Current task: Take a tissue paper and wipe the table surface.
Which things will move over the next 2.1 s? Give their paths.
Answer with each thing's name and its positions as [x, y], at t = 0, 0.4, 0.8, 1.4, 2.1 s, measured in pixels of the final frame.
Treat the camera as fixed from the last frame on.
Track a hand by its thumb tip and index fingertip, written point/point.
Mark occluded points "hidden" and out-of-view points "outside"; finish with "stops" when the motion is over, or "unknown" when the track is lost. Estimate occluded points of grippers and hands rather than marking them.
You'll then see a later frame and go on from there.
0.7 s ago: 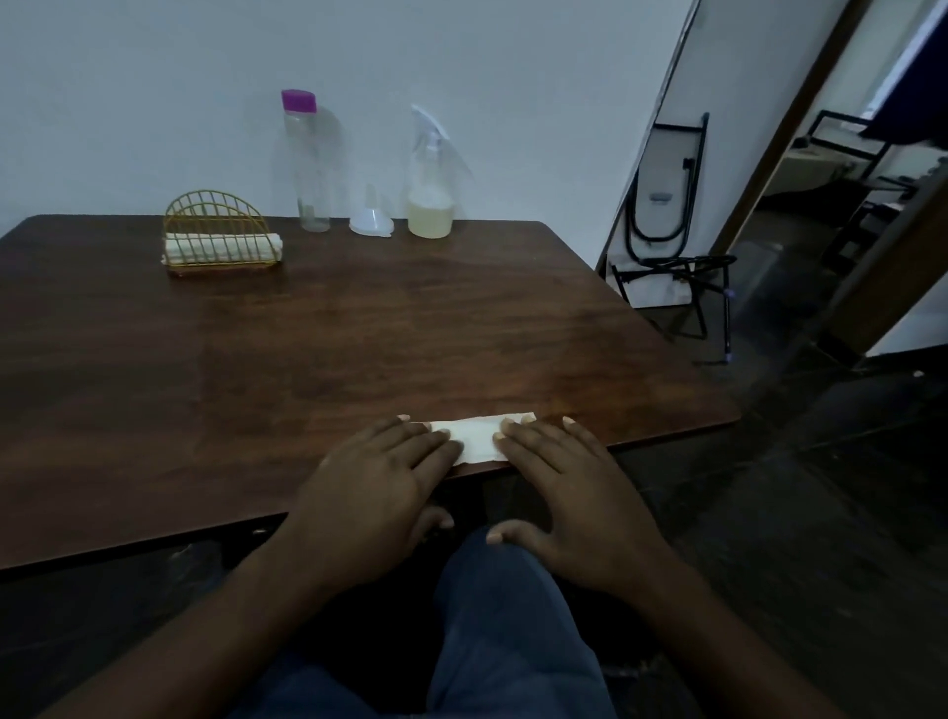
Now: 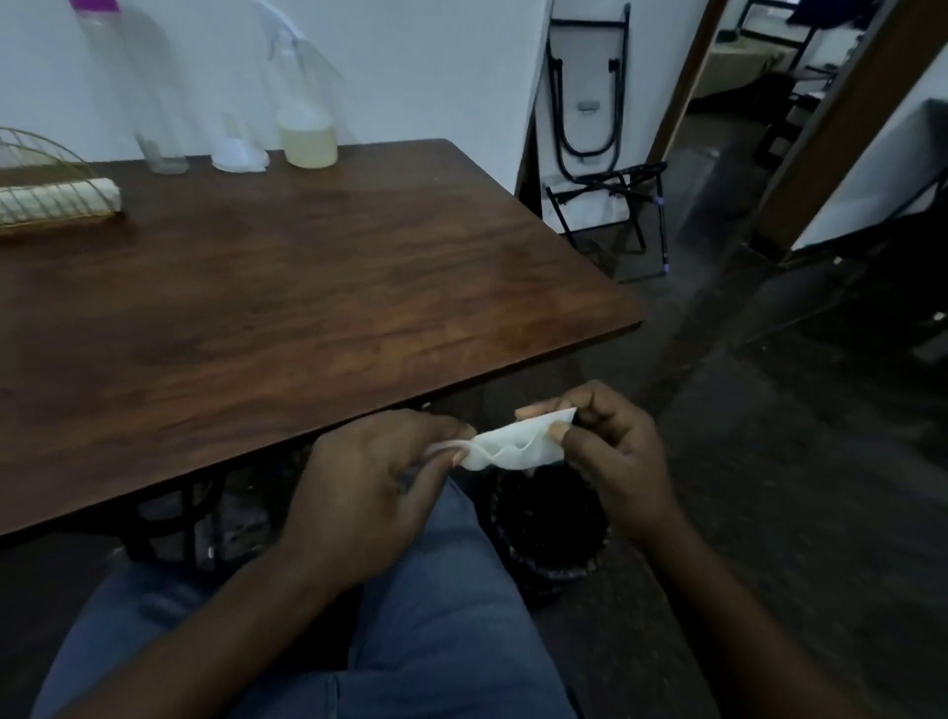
folded white tissue: [511, 443] [553, 472] [571, 473] [584, 478] [568, 483]
left hand: [456, 449]/[469, 429] [533, 464]/[534, 438] [544, 455]/[541, 450] [562, 461]/[553, 446] [551, 486]/[547, 458]
right hand: [552, 426]/[552, 424] [589, 460]/[587, 452] [606, 464]/[609, 454] [623, 462]/[625, 458] [591, 480]/[594, 477]

